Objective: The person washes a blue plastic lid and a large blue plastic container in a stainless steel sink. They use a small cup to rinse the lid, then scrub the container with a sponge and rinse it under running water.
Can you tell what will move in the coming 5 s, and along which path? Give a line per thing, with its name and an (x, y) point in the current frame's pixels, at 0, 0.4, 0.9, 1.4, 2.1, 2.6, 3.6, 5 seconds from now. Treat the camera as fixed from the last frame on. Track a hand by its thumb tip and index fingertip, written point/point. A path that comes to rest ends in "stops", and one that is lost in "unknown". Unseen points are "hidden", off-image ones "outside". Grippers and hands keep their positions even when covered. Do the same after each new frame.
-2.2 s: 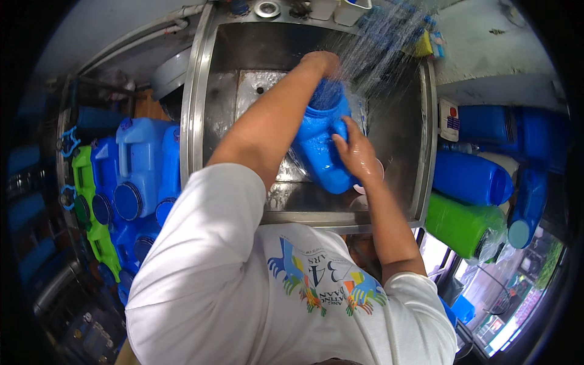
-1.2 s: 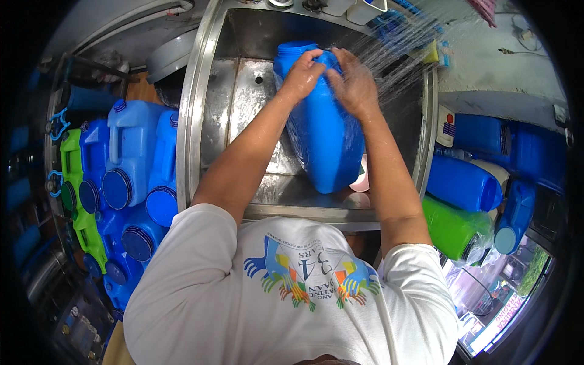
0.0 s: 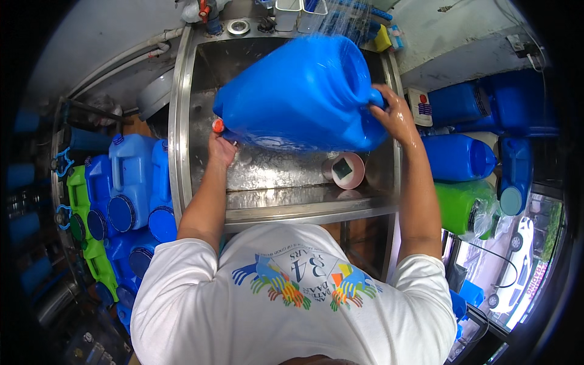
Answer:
large blue plastic water container: (299, 99) (312, 89) (292, 65) (297, 62) (296, 64) (290, 62) (283, 58) (298, 69)
left hand: (217, 127)/(227, 120) (269, 35)/(267, 24) outside (337, 13)/outside (336, 27)/outside outside unknown
right hand: (372, 108)/(373, 89) (339, 134)/(339, 129) (300, 120)/(297, 121) (299, 117)/(295, 120) (298, 120)/(294, 124) (299, 115)/(294, 119) (302, 116)/(298, 118) (305, 122)/(301, 125)

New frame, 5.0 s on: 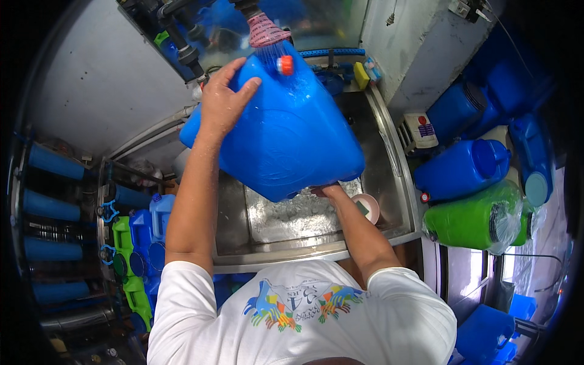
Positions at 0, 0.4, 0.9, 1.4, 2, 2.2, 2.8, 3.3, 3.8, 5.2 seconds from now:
large blue plastic water container: (283, 130) (281, 126) (283, 125) (294, 127) (286, 125) (287, 121) (285, 118) (286, 119) (295, 162) (309, 177)
left hand: (257, 78)/(243, 60) (265, 72)/(251, 52) (269, 77)/(253, 58) (285, 74)/(270, 63) (269, 80)/(251, 62) (270, 75)/(252, 56) (265, 71)/(250, 53) (273, 64)/(261, 57) (256, 116)/(245, 111) (312, 141)/(301, 124)
right hand: (311, 174)/(309, 177) (310, 172)/(308, 175) (310, 176)/(308, 178) (310, 180)/(307, 183) (311, 172)/(308, 175) (312, 168)/(309, 171) (314, 166)/(311, 169) (315, 170)/(313, 172) (339, 195)/(341, 183) (303, 179)/(313, 161)

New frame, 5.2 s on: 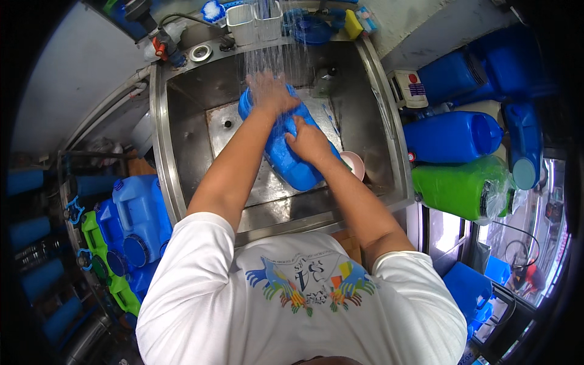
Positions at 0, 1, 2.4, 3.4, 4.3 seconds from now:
large blue plastic water container: (290, 139) (282, 137) (280, 146) (278, 141) (284, 139)
left hand: (293, 96)/(279, 76) (271, 104)/(249, 91) (258, 102)/(244, 89) (249, 124)/(233, 108) (268, 86)/(249, 75)
right hand: (284, 141)/(295, 119) (262, 101)/(267, 94) (258, 90)/(261, 80) (278, 145)/(283, 123) (286, 126)/(293, 111)

